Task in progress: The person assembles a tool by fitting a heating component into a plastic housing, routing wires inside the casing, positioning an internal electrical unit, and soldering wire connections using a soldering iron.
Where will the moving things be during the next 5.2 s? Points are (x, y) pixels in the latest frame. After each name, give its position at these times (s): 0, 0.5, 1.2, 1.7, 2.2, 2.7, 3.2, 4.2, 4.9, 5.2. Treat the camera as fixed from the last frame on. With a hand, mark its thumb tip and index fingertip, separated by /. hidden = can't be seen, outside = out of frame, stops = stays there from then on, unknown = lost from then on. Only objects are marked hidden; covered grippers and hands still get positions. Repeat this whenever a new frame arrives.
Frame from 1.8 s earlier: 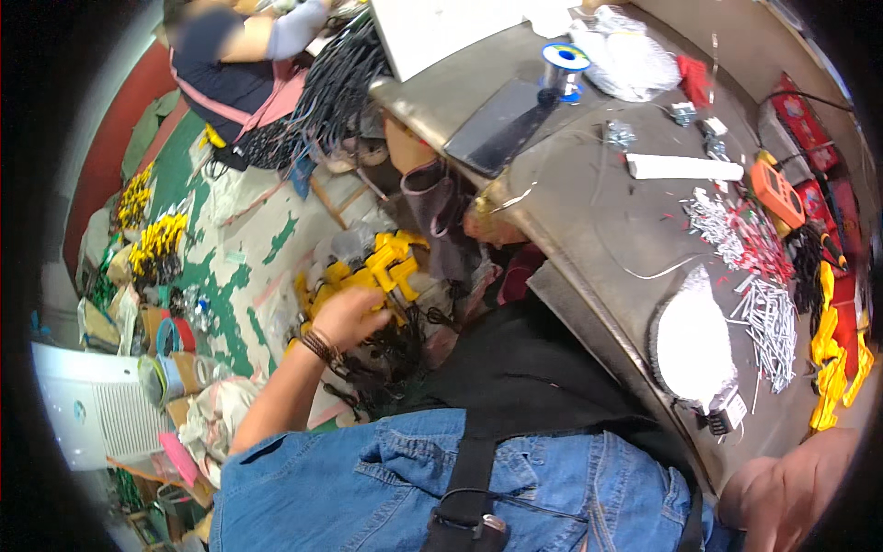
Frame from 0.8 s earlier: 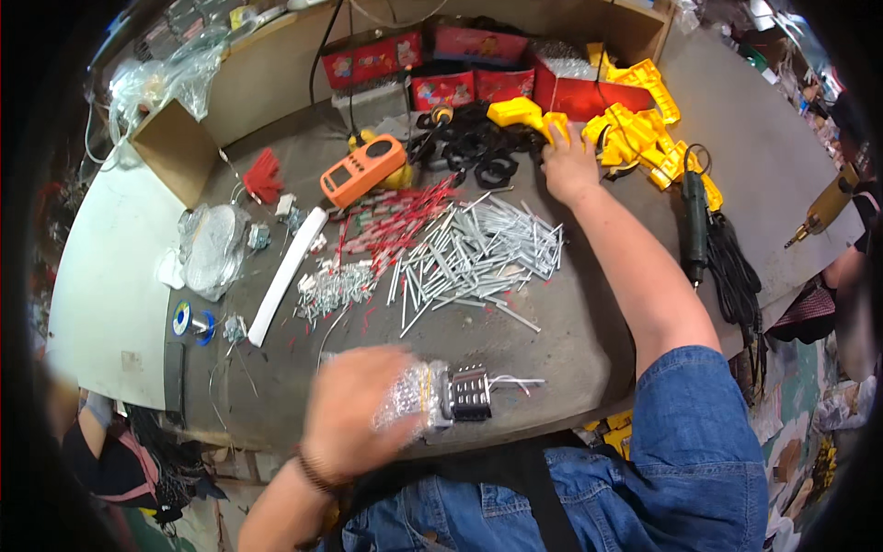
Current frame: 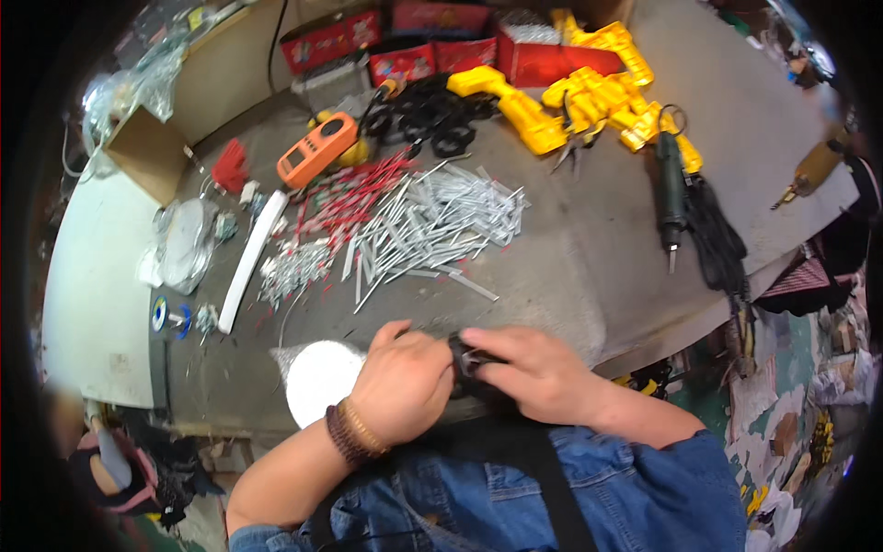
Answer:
bubble-wrapped heating component with perforated metal neck: (345, 379) (335, 381) (329, 387) (338, 383) stops
yellow plastic handle housing: hidden (678, 140) (652, 75) (363, 305) (429, 473) (357, 438) (362, 455) (314, 490) (339, 492) (341, 487)
black plastic spacer ring: (461, 363) (427, 391) (432, 387) hidden hidden hidden hidden (404, 396) stops
bunch of long silver screws: hidden hidden hidden hidden (521, 215) (555, 233) (536, 232) (526, 400) (454, 443) (450, 449)
left hand: (453, 379)/(448, 354) (445, 415)/(438, 353) (449, 416)/(443, 354) (358, 363)/(355, 309) (407, 519)/(420, 463) (401, 464)/(380, 417) (411, 467)/(388, 424) (403, 461)/(378, 432) (419, 459)/(400, 433) (422, 455)/(402, 431)
right hand: (495, 387)/(488, 374) (495, 378)/(484, 368) (664, 68)/(667, 60) (482, 366)/(464, 362) (532, 229)/(530, 214) (575, 242)/(580, 233) (549, 247)/(550, 237) (483, 418)/(481, 392) (478, 444)/(449, 452) (481, 447)/(444, 455)

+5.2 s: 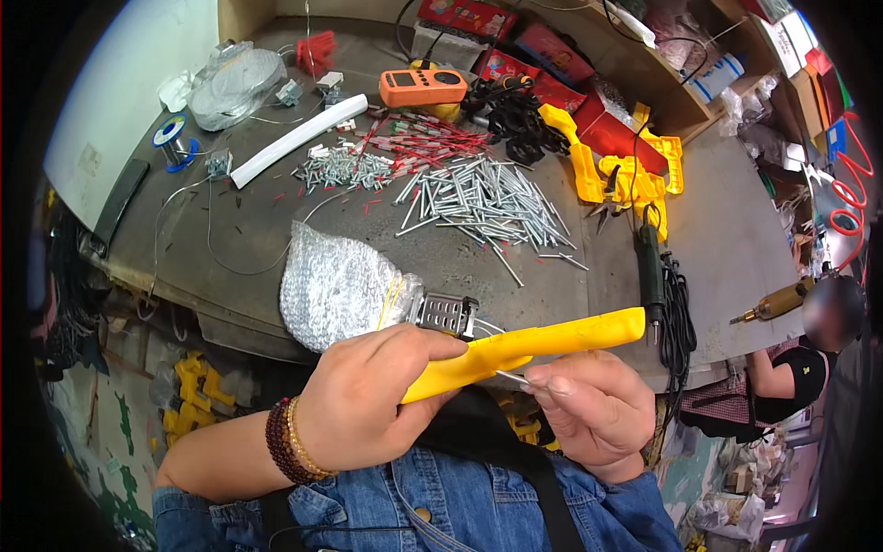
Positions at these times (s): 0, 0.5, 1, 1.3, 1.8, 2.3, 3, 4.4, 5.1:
bubble-wrapped heating component with perforated metal neck: (356, 291) (356, 291) (346, 281) (327, 300) (336, 297) (328, 302) (334, 301) (336, 291) (336, 291)
yellow plastic handle housing: (497, 353) (515, 374) (555, 318) (506, 323) (490, 314) (492, 323) (493, 318) (499, 314) (500, 315)
dark green electric screwdriver: (650, 273) (650, 273) (650, 273) (650, 273) (650, 273) (670, 275) (600, 352) (593, 363) (605, 352)
black plastic spacer ring: (469, 317) (469, 317) (468, 326) (448, 332) hidden hidden hidden (450, 322) (449, 323)
bunch of long silver screws: (513, 377) (485, 436) (506, 346) (456, 341) hidden hidden hidden hidden hidden
left hand: (446, 391)/(457, 351) (468, 411)/(481, 358) (452, 374)/(477, 287) (440, 368)/(457, 304) (461, 370)/(496, 300) (459, 368)/(486, 311) (464, 361)/(490, 304) (441, 359)/(474, 269) (437, 358)/(476, 265)
right hand: (528, 388)/(532, 371) (573, 381)/(542, 361) (586, 357)/(575, 319) (541, 369)/(530, 325) (513, 365)/(506, 328) (665, 273)/(672, 261) (650, 345)/(640, 324) (646, 377)/(634, 338) (656, 347)/(641, 318)

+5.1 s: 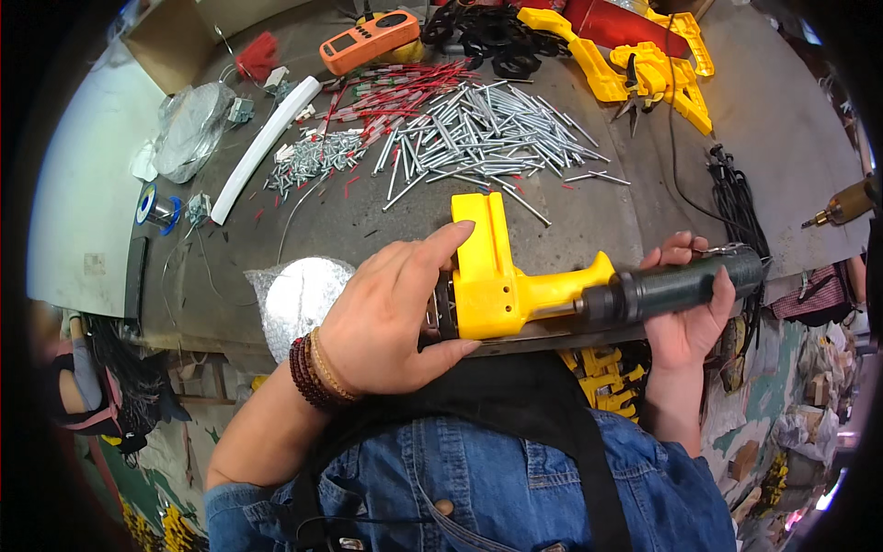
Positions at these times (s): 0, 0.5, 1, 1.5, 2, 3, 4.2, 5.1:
bubble-wrapped heating component with perforated metal neck: (317, 304) (313, 303) (303, 300) (274, 352) (266, 333) (324, 322) (324, 322) (252, 298)
yellow plastic handle housing: (504, 286) (498, 288) (496, 284) (518, 274) (495, 297) (483, 281) (483, 281) (431, 297)
dark green electric screwdriver: (665, 290) (655, 269) (651, 254) (683, 196) (684, 212) stops
white strip of green stickers: (262, 146) (262, 146) (262, 146) (262, 146) (262, 146) (395, 215) (324, 184) (256, 192)
black plastic spacer ring: (447, 306) (447, 309) (445, 307) (438, 307) (417, 291) (433, 274) (433, 274) hidden
left hand: (457, 340)/(465, 225) (461, 346)/(464, 224) (444, 351)/(447, 226) (364, 337)/(363, 284) (359, 337)/(367, 282) (276, 277)/(299, 207) (282, 232)/(307, 221) (397, 324)/(389, 277)
right hand: (725, 277)/(702, 239) (713, 261)/(693, 228) (717, 246)/(688, 212) (676, 210)/(700, 166) (585, 267)/(573, 250) (506, 231)/(483, 208) (506, 361)/(509, 358) (476, 164)/(476, 152)

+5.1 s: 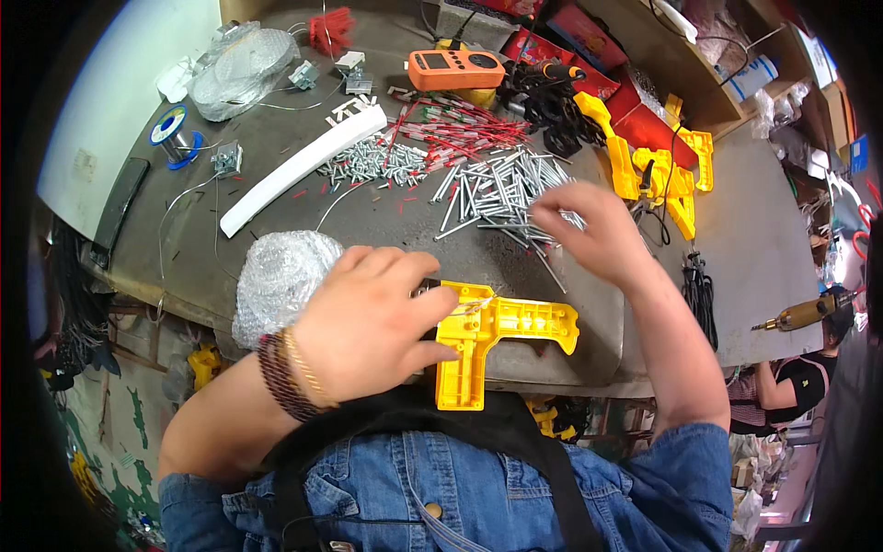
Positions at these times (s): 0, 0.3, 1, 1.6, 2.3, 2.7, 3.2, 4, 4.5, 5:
small indicator lights with red and black wires: hidden hidden (460, 116) (498, 235) (508, 282) (479, 295) (537, 259) (500, 272) (500, 277) (506, 285)
left hand: (430, 347)/(439, 302) (463, 356)/(446, 330) (465, 359)/(448, 342) (461, 292)/(447, 289) (460, 287)/(449, 285) (440, 279)/(438, 280) (443, 326)/(446, 315) (465, 309)/(447, 304) (457, 309)/(453, 301) (476, 291)/(480, 276)
right hand: (532, 227)/(531, 216) (452, 170)/(447, 160) (471, 126)/(475, 117) (512, 228)/(501, 220) (483, 314)/(511, 296) (508, 303)/(495, 283) (491, 332)/(493, 319) (474, 327)/(510, 311) (517, 303)/(513, 285) (530, 300)/(532, 289)

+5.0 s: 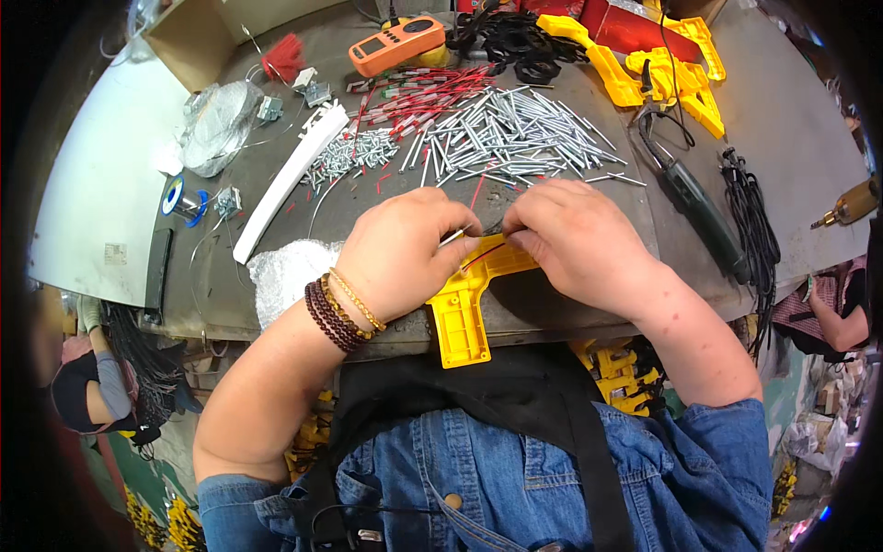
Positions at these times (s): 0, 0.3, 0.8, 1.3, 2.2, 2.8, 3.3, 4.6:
small indicator lights with red and black wires: (490, 232) (479, 230) (486, 216) (458, 224) (462, 221) (466, 222) (463, 232) (473, 223)
left hand: (462, 246)/(463, 230) (458, 239)/(456, 224) (464, 251)/(459, 233) (344, 182)/(344, 176) (420, 249)/(423, 232) (426, 251)/(429, 236) (425, 256)/(426, 246) (456, 260)/(449, 251)
right hand: (520, 240)/(518, 228) (518, 236)/(514, 226) (515, 224)/(509, 207) (444, 246)/(450, 238) (438, 254)/(443, 255) (442, 269)/(442, 259) (459, 267)/(454, 253) (481, 244)/(494, 244)

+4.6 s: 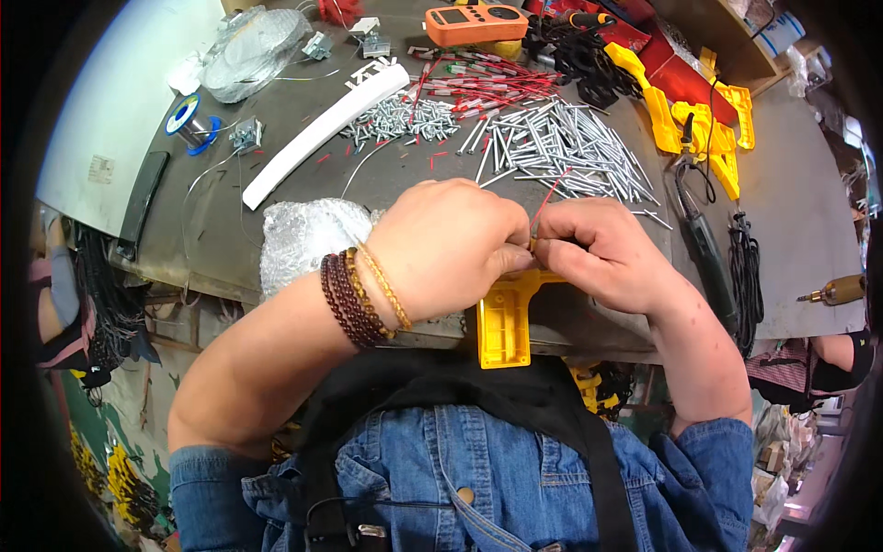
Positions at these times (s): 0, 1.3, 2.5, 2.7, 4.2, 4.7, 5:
bubble-wrapped heating component with perforated metal neck: (317, 244) (317, 244) (317, 244) (317, 244) (317, 272) stops
small indicator lights with red and black wires: (538, 228) (542, 222) (532, 229) (529, 226) (527, 316) (530, 310) (524, 314)
small white wire cap: hidden hidden (550, 236) (530, 242) hidden hidden hidden
left hand: (509, 259)/(503, 248) (524, 260)/(512, 247) (500, 260)/(499, 248) (498, 259)/(495, 249) (483, 305)/(496, 289) (477, 304)/(490, 286) (491, 303)/(504, 289)
right hand: (548, 251)/(554, 253) (551, 212)/(561, 219) (568, 246)/(559, 229) (554, 249)/(543, 233) (554, 335)/(545, 324) (553, 347)/(542, 328) (536, 356)/(520, 339)

